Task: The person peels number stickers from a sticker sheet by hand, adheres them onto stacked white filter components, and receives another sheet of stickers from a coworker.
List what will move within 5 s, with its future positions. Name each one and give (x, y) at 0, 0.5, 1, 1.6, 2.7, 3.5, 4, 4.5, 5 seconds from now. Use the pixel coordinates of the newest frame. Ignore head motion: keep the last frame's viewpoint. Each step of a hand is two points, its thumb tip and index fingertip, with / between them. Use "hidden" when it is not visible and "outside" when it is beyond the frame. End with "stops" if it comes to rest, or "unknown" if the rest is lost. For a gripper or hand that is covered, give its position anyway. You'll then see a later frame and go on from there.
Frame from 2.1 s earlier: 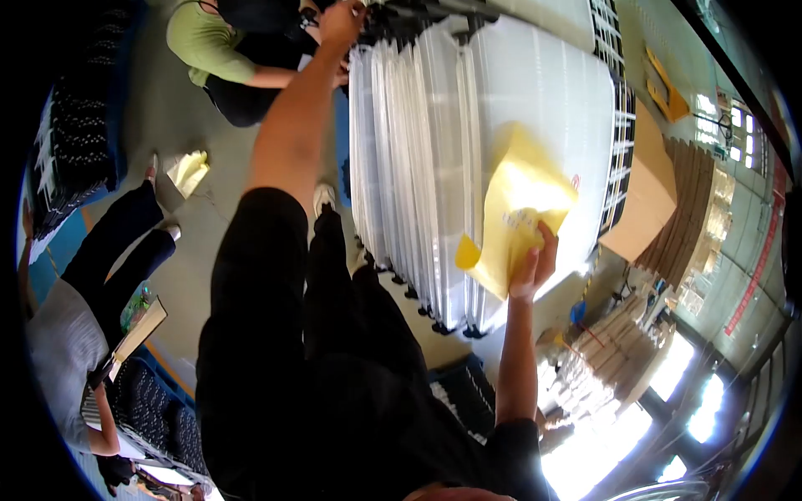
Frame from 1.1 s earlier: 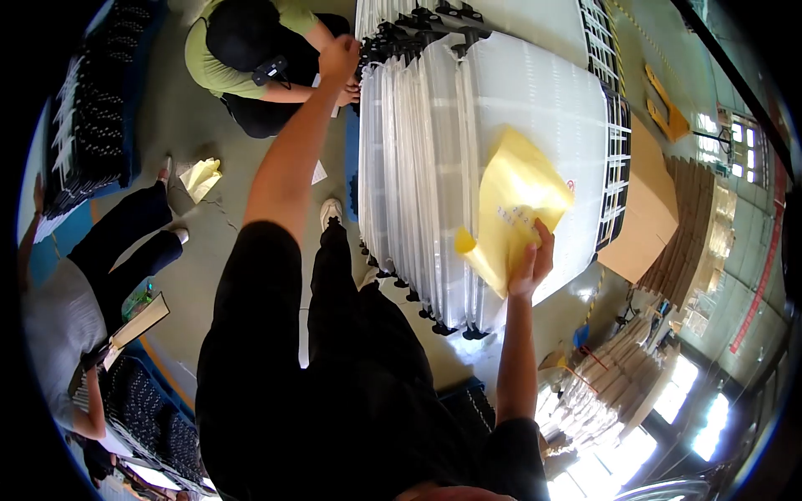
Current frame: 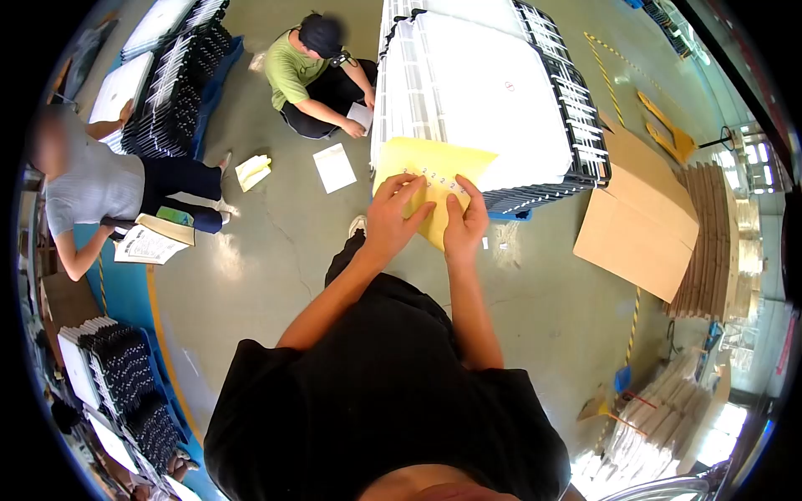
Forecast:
yellow sticker sheet: (432, 179) (401, 201) (396, 224) (393, 234) (369, 164) (450, 130) stops
small number sticker: hidden hidden (388, 209) (376, 210) (380, 170) hidden hidden hidden hidden
left hand: (428, 204)/(422, 178) (402, 225)/(394, 201) (387, 218)/(384, 204) (371, 211)/(374, 208) (378, 176)/(375, 178) (382, 44)/(380, 44) (388, 41)/(386, 41) (388, 39)/(385, 41) (382, 41)/(378, 42)
right hand: (450, 197)/(459, 178) (417, 217)/(426, 203) (406, 217)/(413, 200) (407, 221)/(402, 214) (384, 173)/(385, 169) (474, 131)/(478, 126) stops

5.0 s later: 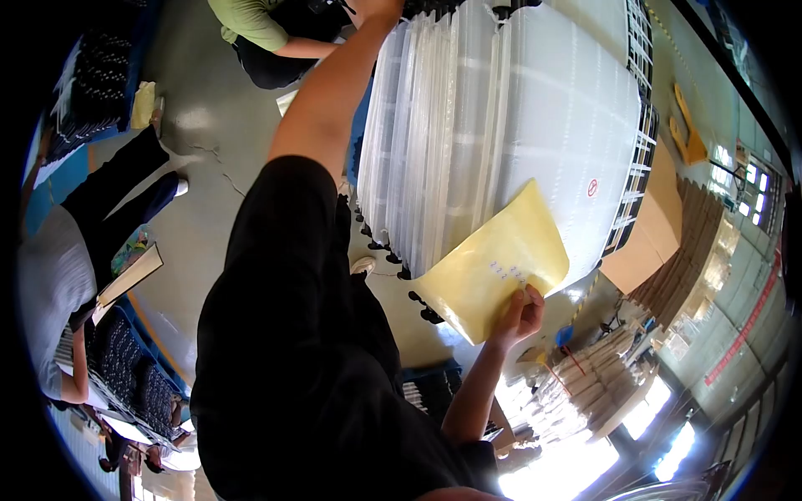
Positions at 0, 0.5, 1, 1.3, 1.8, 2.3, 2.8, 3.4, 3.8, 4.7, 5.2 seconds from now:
yellow sticker sheet: (493, 266) (479, 285) (477, 374) (484, 395) (490, 408) (496, 415) (497, 413) (499, 406) (495, 403) (443, 407) (414, 384)
left hand: outside (392, 272)/(377, 246) (469, 393)/(468, 389) (485, 405)/(494, 404) (495, 413)/(506, 418) (499, 418)/(505, 420) (502, 414)/(503, 412) (500, 406)/(506, 410) (493, 404)/(502, 408) (445, 400)/(448, 405) (408, 394)/(404, 395)
right hand: (519, 293)/(527, 286) (500, 325)/(513, 313) (491, 381)/(507, 369) (495, 403)/(514, 389) (510, 408)/(532, 402) (508, 407)/(520, 404) (511, 406)/(520, 404) (512, 396)/(520, 395) (510, 390)/(511, 392) (470, 396)/(470, 397) (435, 390)/(435, 391)

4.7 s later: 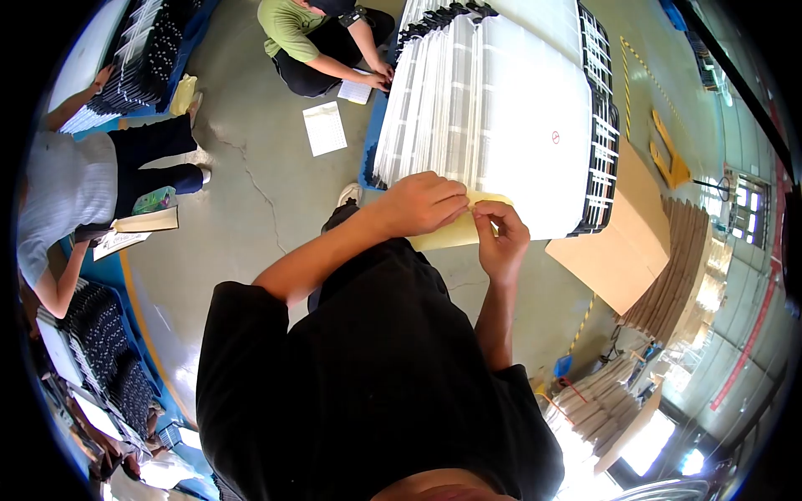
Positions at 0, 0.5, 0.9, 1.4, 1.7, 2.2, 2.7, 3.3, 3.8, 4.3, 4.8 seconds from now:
yellow sticker sheet: (457, 222) (434, 177) (423, 179) (412, 167) (415, 160) (425, 133) (440, 113) stops
left hand: (458, 209)/(462, 201) (430, 189)/(427, 181) (425, 171)/(426, 165) (418, 172)/(431, 162) (426, 157)/(425, 143) (425, 139)/(425, 133) (411, 13)/(409, 10) (442, 15)/(441, 11) (444, 15)/(440, 11) stops
right hand: (479, 212)/(479, 208) (450, 190)/(450, 187) (451, 181)/(443, 176) (442, 169)/(438, 171) (440, 159)/(439, 158) (436, 142)/(436, 137) (468, 133)/(485, 116) (469, 132)/(485, 120) stops

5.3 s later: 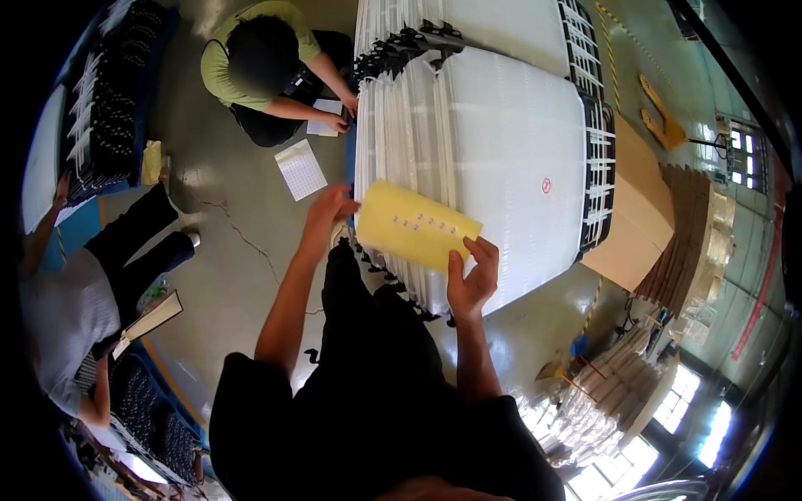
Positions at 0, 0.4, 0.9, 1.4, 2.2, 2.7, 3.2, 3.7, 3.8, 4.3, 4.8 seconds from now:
yellow sticker sheet: (417, 225) (441, 321) (479, 357) (477, 368) (476, 378) (447, 353) (445, 316) (448, 284) (444, 270) (412, 244) (412, 235)
small number sticker: hidden hidden hidden hidden hidden (497, 359) (474, 340) hidden hidden hidden hidden
left hand: (342, 196)/(348, 190) (414, 303)/(407, 277) (487, 369)/(495, 363) (497, 375)/(507, 375) (491, 373)/(492, 366) (483, 364)/(491, 363) (470, 353)/(470, 342) (374, 133)/(370, 129) (367, 68)/(364, 62) (401, 44)/(399, 39) (406, 51)/(404, 48)
right hand: (454, 252)/(466, 240) (478, 332)/(514, 298) (495, 357)/(509, 340) (502, 366)/(521, 351) (505, 361)/(510, 358) (494, 353)/(489, 349) (476, 337)/(479, 335) (493, 303)/(500, 293) (482, 291)/(488, 281) (451, 266)/(451, 257) (452, 258)/(450, 249)

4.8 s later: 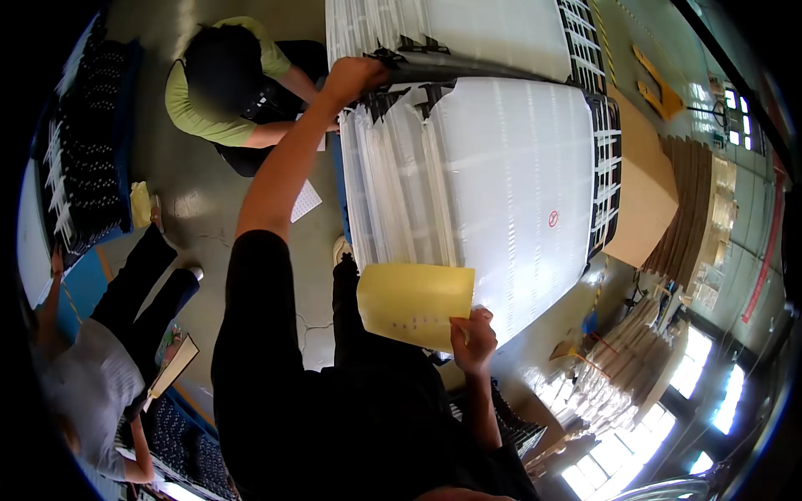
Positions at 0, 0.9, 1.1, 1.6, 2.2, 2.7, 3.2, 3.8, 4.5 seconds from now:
yellow sticker sheet: (415, 306) (416, 299) (416, 298) (416, 299) (357, 346) (388, 465) (431, 477) (417, 483) (402, 374)
small number sticker: hidden hidden hidden hidden hidden hidden (440, 476) (434, 439) (426, 386)
left hand: (384, 76)/(381, 71) (387, 71)/(377, 71) (387, 71)/(376, 70) (373, 72)/(367, 68) (376, 370)/(377, 365) (400, 465)/(399, 463) (433, 479)/(429, 478) (435, 481)/(429, 482) (420, 398)/(418, 396)
right hand: (457, 324)/(454, 319) (455, 323)/(455, 320) (457, 323)/(455, 320) (457, 325)/(456, 321) (397, 374)/(396, 372) (416, 459)/(419, 460) (449, 469)/(452, 471) (443, 475)/(444, 476) (431, 381)/(431, 373)

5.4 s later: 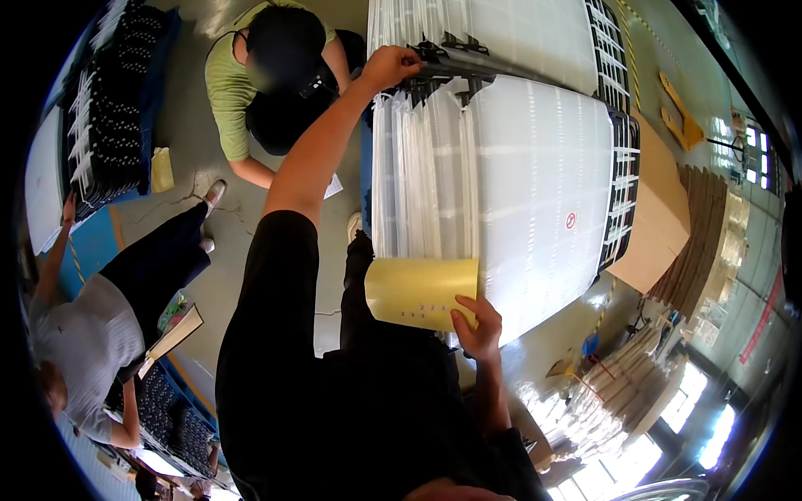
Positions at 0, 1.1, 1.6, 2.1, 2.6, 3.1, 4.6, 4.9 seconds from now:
yellow sticker sheet: (422, 293) (426, 284) (426, 281) (425, 279) (425, 280) (419, 299) (430, 434) (411, 434)
left hand: (418, 69)/(417, 63) (427, 66)/(416, 63) (419, 67)/(420, 63) (418, 65)/(421, 62) (427, 63)/(413, 61) (412, 62)/(396, 62) (432, 442)/(430, 448) (403, 440)/(400, 441)
right hand: (455, 310)/(459, 297) (456, 310)/(462, 297) (456, 305)/(462, 294) (454, 306)/(461, 294) (453, 308)/(460, 296) (447, 323)/(452, 310) (439, 428)/(444, 416) (411, 431)/(409, 421)

